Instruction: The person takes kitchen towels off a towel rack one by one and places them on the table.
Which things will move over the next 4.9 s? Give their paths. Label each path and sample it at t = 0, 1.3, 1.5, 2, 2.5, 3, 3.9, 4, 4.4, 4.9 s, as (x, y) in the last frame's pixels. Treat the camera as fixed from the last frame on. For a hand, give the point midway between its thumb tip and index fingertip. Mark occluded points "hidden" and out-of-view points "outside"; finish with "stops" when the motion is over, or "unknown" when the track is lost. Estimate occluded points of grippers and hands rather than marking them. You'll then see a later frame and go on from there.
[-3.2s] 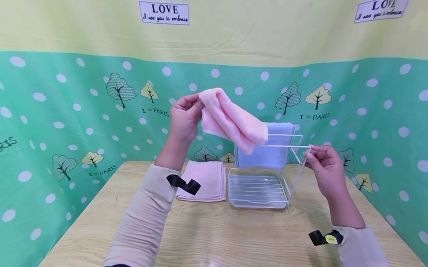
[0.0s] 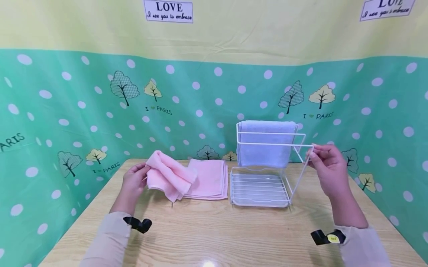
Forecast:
pink towel: (170, 176) (160, 178) (160, 179) (162, 178) (165, 175) (168, 175) (172, 175) stops
left hand: (145, 165) (138, 173) (138, 175) (153, 191) (155, 186) (162, 177) (169, 171) (170, 170) (176, 169) (184, 167)

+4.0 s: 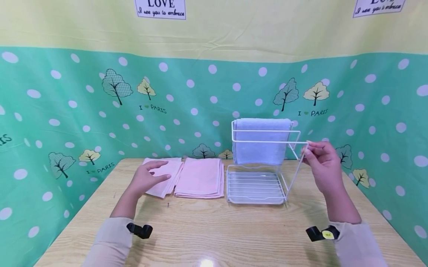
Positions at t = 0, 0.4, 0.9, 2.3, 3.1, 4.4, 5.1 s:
left hand: (165, 170) (171, 168) (179, 166) (202, 157) (222, 140) (241, 124) (253, 122)

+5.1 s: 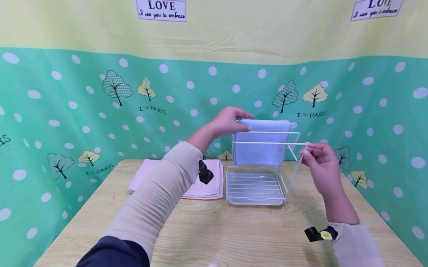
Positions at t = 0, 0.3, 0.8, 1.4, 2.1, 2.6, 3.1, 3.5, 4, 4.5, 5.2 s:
light blue towel: (260, 143) (260, 143) (260, 143) (260, 143) (260, 143) (259, 142) (254, 136) (251, 133) (252, 126) (249, 121) (242, 113)
left hand: (252, 123) (254, 121) (254, 122) (253, 124) (254, 123) (255, 122) (252, 115) (247, 111) (239, 106) (230, 107) (216, 102)

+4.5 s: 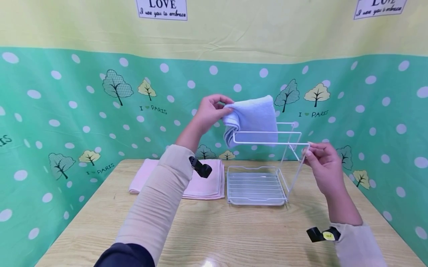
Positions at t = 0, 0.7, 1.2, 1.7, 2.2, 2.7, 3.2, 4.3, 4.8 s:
light blue towel: (251, 121) (244, 112) (228, 106) (207, 104) (199, 116) (193, 126) (187, 137) (188, 164) (192, 185)
left hand: (231, 106) (217, 102) (196, 99) (176, 96) (168, 107) (161, 118) (155, 129) (156, 157) (161, 178)

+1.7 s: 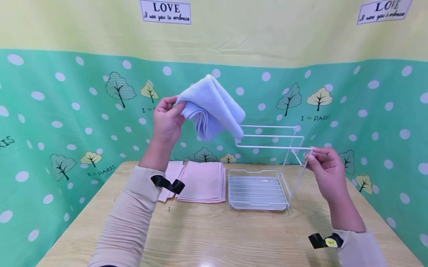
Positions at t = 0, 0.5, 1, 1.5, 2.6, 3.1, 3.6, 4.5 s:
light blue towel: (210, 108) (202, 119) (196, 129) (190, 140) (190, 167) (194, 188) (192, 201) (176, 211)
left hand: (179, 99) (171, 110) (164, 121) (158, 132) (158, 159) (163, 180) (161, 193) (145, 217)

